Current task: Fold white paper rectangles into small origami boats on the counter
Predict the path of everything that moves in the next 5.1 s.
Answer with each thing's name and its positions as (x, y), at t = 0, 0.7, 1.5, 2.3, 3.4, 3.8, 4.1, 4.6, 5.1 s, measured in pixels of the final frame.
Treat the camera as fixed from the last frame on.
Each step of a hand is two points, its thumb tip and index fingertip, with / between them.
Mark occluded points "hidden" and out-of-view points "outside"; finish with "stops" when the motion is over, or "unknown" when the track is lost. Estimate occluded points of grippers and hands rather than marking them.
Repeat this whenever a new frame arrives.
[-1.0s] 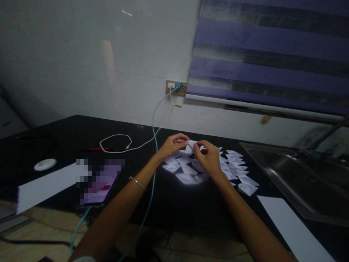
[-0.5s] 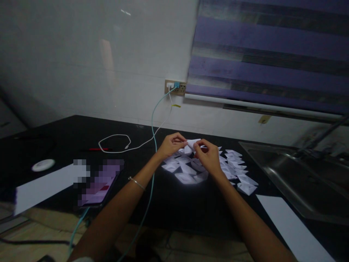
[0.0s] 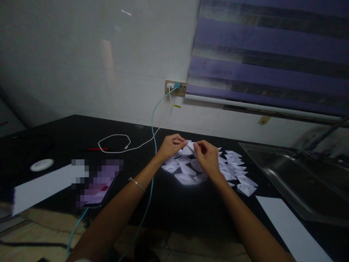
right hand: (196, 144)/(195, 148) (189, 148)/(189, 150) (189, 153)/(189, 144) (193, 145)/(192, 146) (195, 145)/(195, 137) (194, 147)/(192, 143) (198, 145)/(195, 141) (198, 148)/(192, 143) (196, 152)/(188, 147)

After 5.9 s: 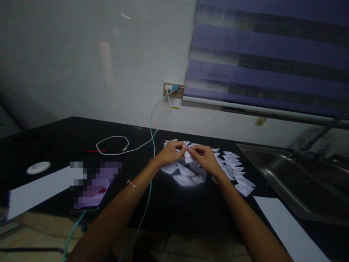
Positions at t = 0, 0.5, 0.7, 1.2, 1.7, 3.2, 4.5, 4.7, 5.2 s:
right hand: (189, 150)/(188, 155) (189, 151)/(188, 154) (188, 150)/(187, 153) (187, 150)/(187, 152) (188, 149)/(187, 155) (187, 151)/(188, 158) (184, 155)/(190, 163) stops

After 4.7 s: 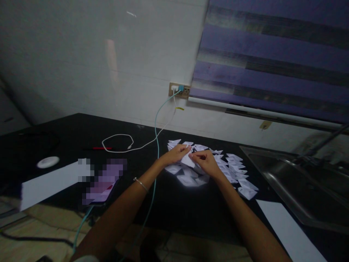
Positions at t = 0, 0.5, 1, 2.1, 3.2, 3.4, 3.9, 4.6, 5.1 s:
white folded origami paper: (188, 160) (187, 159) (191, 151) (192, 153) (191, 146) (193, 143) (191, 149) (190, 143) (188, 142)
left hand: (192, 148)/(188, 156) (192, 147)/(185, 155) (192, 145)/(196, 143) (194, 150)/(193, 149) (191, 140)/(190, 148) (192, 144)/(188, 151) (193, 155)/(187, 162) (195, 149)/(189, 161) (196, 147)/(189, 159)
right hand: (190, 156)/(194, 164) (190, 156)/(193, 164) (193, 150)/(192, 154) (194, 150)/(193, 150) (191, 152)/(191, 152) (196, 147)/(194, 147) (196, 149)/(193, 149) (196, 150)/(193, 139) (195, 151)/(190, 140)

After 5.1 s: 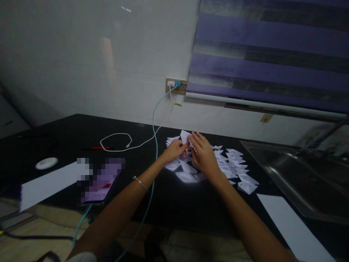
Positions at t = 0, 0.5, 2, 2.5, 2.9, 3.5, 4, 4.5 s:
white folded origami paper: (186, 138) (193, 144) (194, 144) (195, 144) (194, 140) (192, 149) stops
left hand: (194, 143)/(187, 155) (194, 147)/(190, 159) (193, 147)/(190, 157) (195, 147)/(192, 158) (193, 144)/(191, 156) (189, 147)/(189, 140) (190, 152)/(191, 145) (191, 154)/(190, 149)
right hand: (193, 147)/(187, 136) (197, 145)/(198, 137) (197, 147)/(198, 145) (198, 147)/(200, 145) (198, 147)/(201, 147) (197, 152)/(198, 154) stops

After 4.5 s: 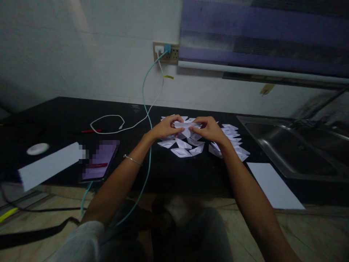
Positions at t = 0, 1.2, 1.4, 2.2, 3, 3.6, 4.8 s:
white folded origami paper: (187, 127) (185, 128) (185, 127) (185, 126) (183, 119) (187, 119) (185, 126)
left hand: (185, 131)/(184, 126) (182, 125)/(184, 124) (181, 126)/(185, 123) (186, 127)/(185, 122) (178, 121)/(181, 119) (181, 119)/(181, 117) (182, 123)/(181, 128)
right hand: (191, 128)/(190, 128) (190, 126)/(190, 124) (190, 126)/(189, 124) (187, 124)/(186, 120) (192, 123)/(189, 119) (194, 123)/(190, 118) (188, 124)/(189, 128)

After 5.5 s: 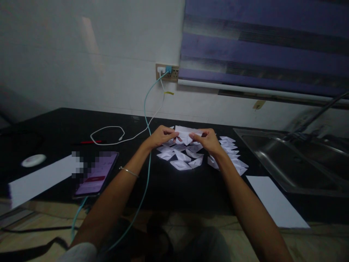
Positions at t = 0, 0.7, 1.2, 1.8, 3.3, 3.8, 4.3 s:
left hand: (179, 134)/(177, 141) (179, 130)/(176, 134) (180, 129)/(181, 128) (182, 128)/(182, 133) (181, 126)/(174, 127) (182, 127)/(174, 127) (183, 130)/(175, 126)
right hand: (190, 134)/(189, 137) (192, 131)/(190, 131) (192, 129)/(189, 127) (191, 131)/(189, 131) (191, 132)/(193, 131) (189, 133)/(191, 133) (184, 135)/(186, 132)

